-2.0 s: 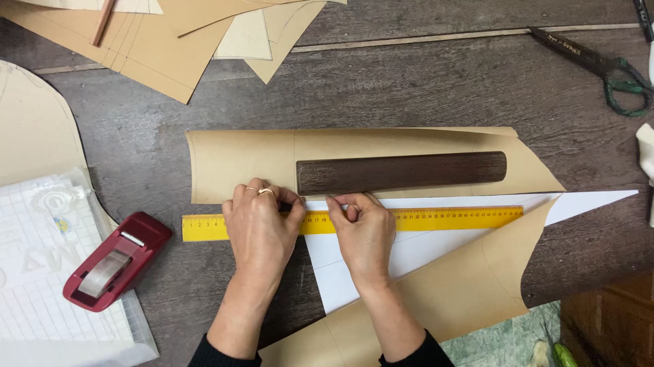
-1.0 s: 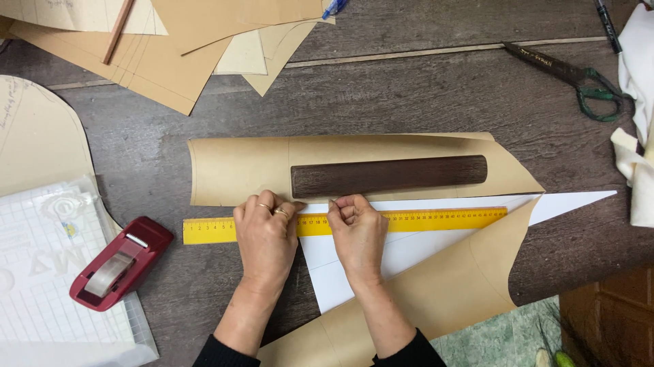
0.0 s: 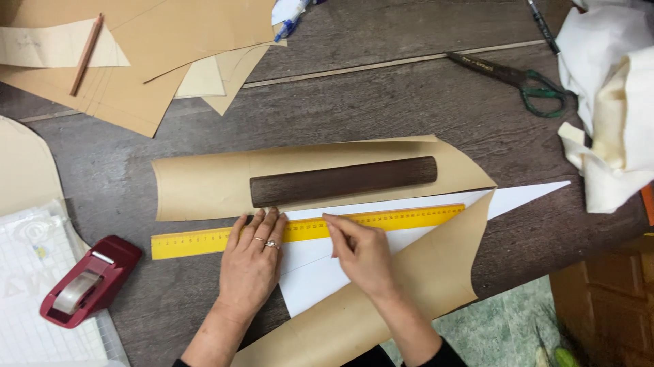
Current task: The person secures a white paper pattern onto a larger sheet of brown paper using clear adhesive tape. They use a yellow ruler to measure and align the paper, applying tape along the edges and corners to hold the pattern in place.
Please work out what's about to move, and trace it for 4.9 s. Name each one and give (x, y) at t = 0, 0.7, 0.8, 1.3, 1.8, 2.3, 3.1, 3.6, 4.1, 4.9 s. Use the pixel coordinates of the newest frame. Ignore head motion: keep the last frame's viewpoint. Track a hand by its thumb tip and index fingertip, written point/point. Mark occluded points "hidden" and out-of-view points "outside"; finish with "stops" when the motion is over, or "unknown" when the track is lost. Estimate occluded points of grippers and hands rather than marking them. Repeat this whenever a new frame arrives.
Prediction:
red tape dispenser: (91, 281) (99, 278) (109, 271) (124, 267) (127, 266) (113, 266) (113, 266) (113, 266) (113, 266) hidden
brown paper pattern piece: (393, 291) (393, 291) (393, 291) (393, 291) (393, 291) (393, 291) (393, 291) (424, 277) stops
clear tape strip: hidden hidden hidden (110, 252) (105, 231) (229, 271) (414, 236) (476, 190) (455, 184) (426, 192)
left hand: (277, 240)/(283, 214) (114, 301)/(28, 282) (126, 296)/(56, 272) (117, 294)/(67, 272) (112, 298)/(55, 275) (220, 272)/(219, 277) (401, 241)/(399, 241) (400, 221)/(409, 197) (407, 217)/(417, 196) (407, 217)/(412, 203)
right hand: (331, 227)/(322, 216) (91, 269)/(90, 263) (94, 262)/(90, 259) (122, 243)/(130, 229) (107, 226)/(114, 219) (231, 271)/(241, 264) (426, 240)/(424, 237) (486, 190)/(486, 187) (460, 188)/(459, 183) (432, 196)/(430, 190)

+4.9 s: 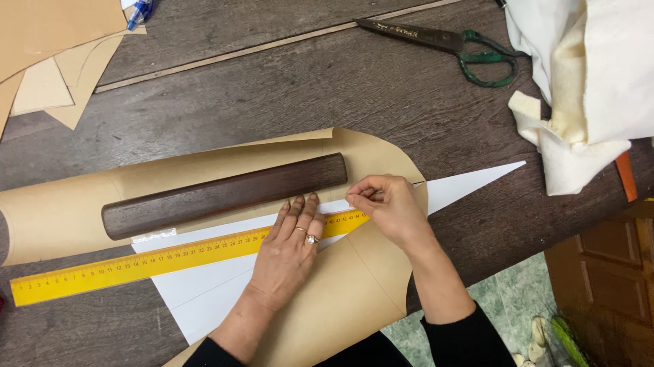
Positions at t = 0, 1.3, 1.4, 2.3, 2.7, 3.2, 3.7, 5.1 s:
brown paper pattern piece: (327, 301) (327, 302) (326, 301) (331, 304) (331, 303) (332, 303) (331, 306) (287, 331)
left hand: (313, 232)/(319, 214) (316, 234)/(326, 203) (316, 234)/(326, 204) (329, 235)/(335, 197) (330, 235)/(333, 197) (326, 237)/(331, 197) (325, 240)/(322, 205) outside
right hand: (349, 201)/(348, 194) (350, 201)/(349, 197) (349, 201)/(349, 196) (349, 197)/(353, 196) (348, 202)/(361, 168) (370, 193)/(374, 174) (349, 228)/(349, 199) outside

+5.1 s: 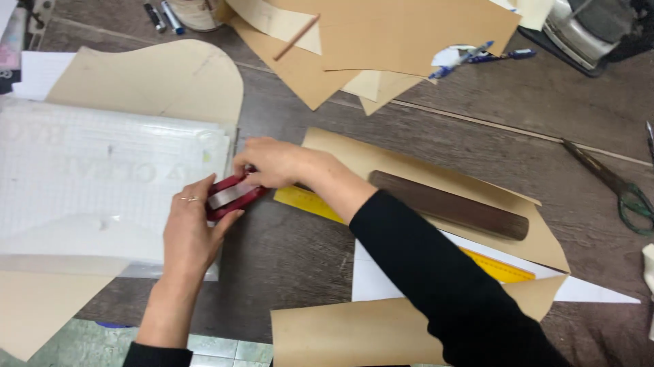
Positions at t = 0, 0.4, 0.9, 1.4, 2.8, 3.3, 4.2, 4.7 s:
red tape dispenser: (234, 195) (226, 193) (229, 190) (284, 197) hidden hidden hidden hidden
brown paper pattern piece: (409, 328) (409, 328) (409, 328) (409, 328) (409, 318) (412, 320) (425, 320) (431, 320)
clear tape strip: hidden (250, 179) (269, 162) (435, 232) (590, 276) (587, 274) stops
left hand: (241, 216)/(211, 178) (237, 219)/(213, 179) (240, 210)/(208, 171) (427, 234)/(422, 233) (552, 287)/(568, 271) (545, 289)/(563, 272) stops
right hand: (244, 182)/(240, 179) (255, 179)/(267, 173) (271, 163)/(278, 165) (452, 234)/(445, 198) (603, 277)/(596, 275) (594, 273)/(586, 272) stops

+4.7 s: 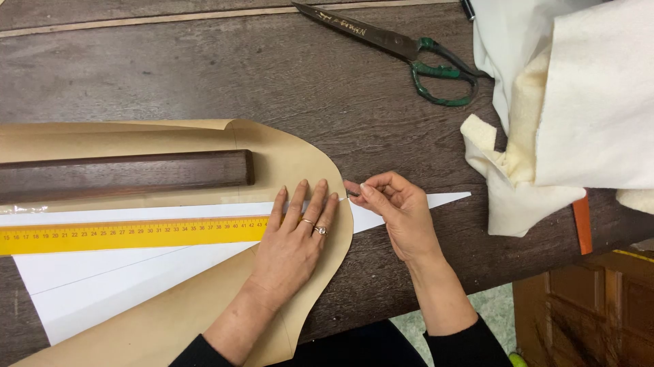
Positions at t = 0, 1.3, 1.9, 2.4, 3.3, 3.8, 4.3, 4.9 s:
clear tape strip: (354, 191) (343, 193) (342, 193) (343, 192) (328, 197) (323, 197) stops
left hand: (321, 231)/(335, 196) (306, 230)/(315, 204) (302, 196)/(309, 200) (308, 197)/(315, 197) (308, 197)/(317, 194) (306, 199)/(313, 196) (307, 199)/(314, 195) (315, 200)/(314, 193)
right hand: (361, 187)/(361, 185) (348, 189)/(349, 189) (347, 190)/(348, 188) (348, 190)/(349, 188) (333, 199)/(335, 195) (329, 198)/(330, 196) (327, 199)/(327, 198) (328, 201)/(327, 200)

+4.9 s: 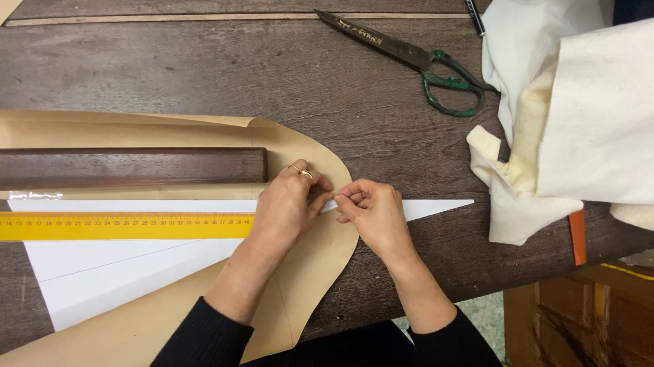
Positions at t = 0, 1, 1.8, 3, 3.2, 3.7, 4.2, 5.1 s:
left hand: (326, 199)/(324, 192) (325, 201)/(324, 191) (323, 201)/(322, 190) (156, 293)/(158, 271) (105, 332)/(101, 306) (61, 334)/(55, 303) outside outside
right hand: (339, 201)/(338, 200) (336, 201)/(339, 198) (349, 192)/(360, 180) (352, 195)/(357, 191) (316, 194)/(317, 185) (191, 190)/(171, 150) (55, 191)/(39, 174) outside

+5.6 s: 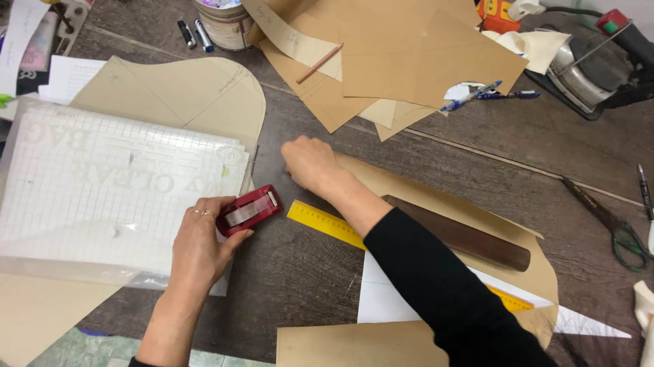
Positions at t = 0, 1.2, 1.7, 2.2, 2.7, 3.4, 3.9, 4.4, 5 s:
clear tape strip: (283, 173) (415, 284) (412, 273) (413, 266) (408, 272) (421, 256) (420, 251) (420, 244) (417, 242)
left hand: (248, 237)/(233, 200) (401, 280)/(397, 276) (396, 268)/(393, 265) (401, 262)/(401, 256) (392, 265)/(388, 257) (404, 250)/(402, 248) (404, 242)/(388, 237) (399, 240)/(392, 240) (395, 242)/(390, 240)
right hand: (289, 170)/(294, 165) (430, 289)/(432, 290) (427, 285)/(432, 286) (424, 279)/(429, 279) (425, 287)/(429, 287) (438, 265)/(438, 263) (434, 258)/(445, 253) (435, 253)/(448, 255) (432, 252)/(445, 257)

